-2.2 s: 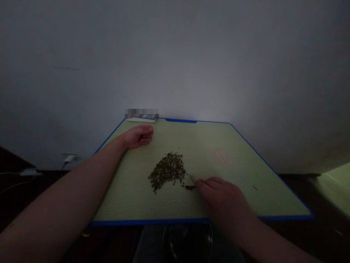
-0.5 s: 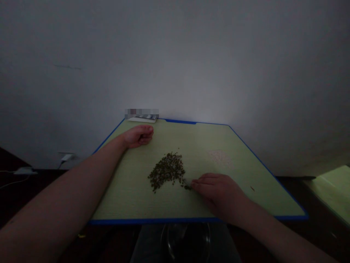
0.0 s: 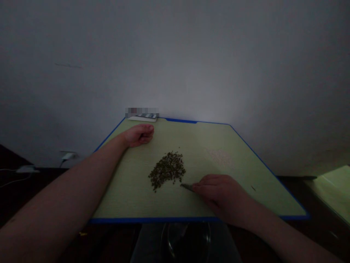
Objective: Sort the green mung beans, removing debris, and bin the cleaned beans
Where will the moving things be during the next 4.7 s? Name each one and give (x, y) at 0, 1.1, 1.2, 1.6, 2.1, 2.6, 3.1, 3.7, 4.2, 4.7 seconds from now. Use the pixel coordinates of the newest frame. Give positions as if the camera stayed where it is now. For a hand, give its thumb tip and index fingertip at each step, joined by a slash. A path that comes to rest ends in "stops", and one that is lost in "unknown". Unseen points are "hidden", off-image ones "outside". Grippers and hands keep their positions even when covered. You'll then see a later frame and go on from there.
clear plastic protractor: (188, 187) (183, 181) (184, 181) (185, 181) (183, 180) (181, 188) (184, 183) (197, 195) (198, 200) (172, 184)
small cluster of mung beans: (187, 188) (187, 188) (187, 188) (187, 188) (187, 188) (187, 188) (188, 190) (193, 203) (183, 214) (183, 214)
right hand: (201, 194)/(190, 194) (192, 185)/(185, 188) (193, 185)/(186, 189) (195, 184)/(187, 186) (192, 184)/(185, 187) (192, 189)/(186, 194) (189, 178)/(183, 179) (201, 190)/(198, 192) (200, 198)/(195, 196) (179, 180)/(178, 183)

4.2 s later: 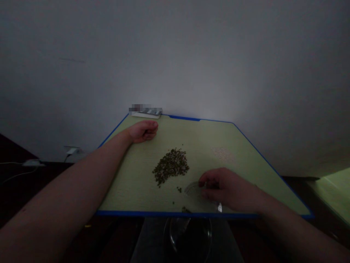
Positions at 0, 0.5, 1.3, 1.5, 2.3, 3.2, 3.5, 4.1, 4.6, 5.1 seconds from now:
clear plastic protractor: (201, 196) (176, 180) (182, 198) (186, 202) (188, 210) (183, 188) (174, 188) (189, 186) (192, 181) (202, 176)
right hand: (203, 194)/(198, 192) (183, 176)/(181, 179) (184, 192)/(181, 194) (191, 196)/(186, 197) (206, 213)/(193, 213) (193, 204)/(182, 194) (179, 206)/(172, 197) (198, 207)/(187, 194) (204, 196)/(191, 186) (215, 188)/(202, 180)

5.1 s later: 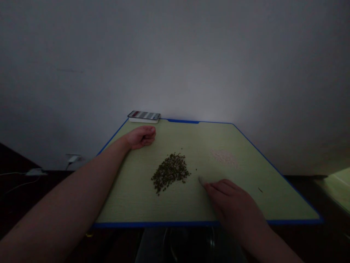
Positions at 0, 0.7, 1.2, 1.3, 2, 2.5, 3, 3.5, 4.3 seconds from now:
clear plastic protractor: (202, 181) (187, 187) (201, 179) (198, 183) (202, 176) (203, 177) (207, 175) (205, 175) (214, 160)
right hand: (216, 194)/(202, 185) (198, 203)/(187, 193) (215, 194)/(201, 184) (212, 197)/(198, 187) (216, 191)/(201, 181) (217, 189)/(204, 181) (219, 185)/(207, 180) (217, 183)/(205, 179) (217, 170)/(209, 167)

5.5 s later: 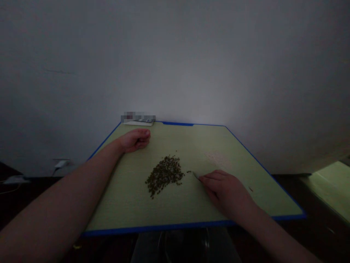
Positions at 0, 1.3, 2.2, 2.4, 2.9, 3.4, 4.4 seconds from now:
clear plastic protractor: (197, 176) (193, 177) (205, 165) (194, 173) (191, 178) (189, 173) (189, 169)
right hand: (206, 184)/(197, 180) (204, 188)/(193, 182) (209, 172)/(203, 172) (204, 178)/(194, 176) (203, 186)/(192, 184) (199, 180)/(190, 178) (198, 175)/(194, 179)

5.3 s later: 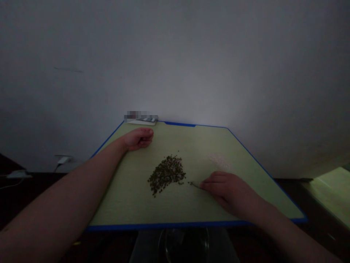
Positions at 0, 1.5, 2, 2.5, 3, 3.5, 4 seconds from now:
clear plastic protractor: (196, 185) (194, 184) (190, 182) (187, 185) (195, 175) (192, 179) (192, 181)
right hand: (209, 188)/(198, 190) (206, 189)/(196, 191) (203, 187)/(193, 189) (200, 193)/(190, 191) (206, 181)/(196, 179) (205, 184)/(195, 187) (205, 183)/(197, 189)

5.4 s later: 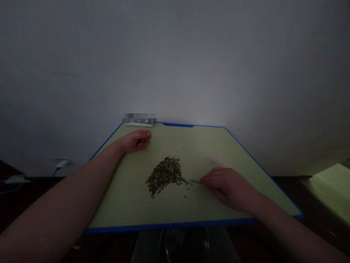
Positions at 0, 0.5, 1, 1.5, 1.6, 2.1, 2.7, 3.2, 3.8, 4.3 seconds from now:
clear plastic protractor: (196, 182) (194, 191) (191, 186) (190, 185) (192, 187) (186, 188) (186, 185) (188, 181) stops
left hand: (151, 135)/(143, 138) (151, 136)/(143, 138) (151, 135)/(143, 138) (150, 135)/(143, 138) (150, 135)/(142, 138) (150, 135)/(142, 138) (151, 135)/(142, 138) (144, 123)/(143, 131) (145, 124)/(143, 119) (147, 132)/(145, 127)
right hand: (207, 185)/(199, 189) (209, 195)/(198, 198) (205, 191)/(195, 193) (203, 189)/(194, 191) (204, 194)/(194, 194) (198, 203)/(188, 197) (197, 198)/(189, 197) (201, 193)/(193, 195) (198, 192)/(192, 192) (197, 192)/(192, 190)

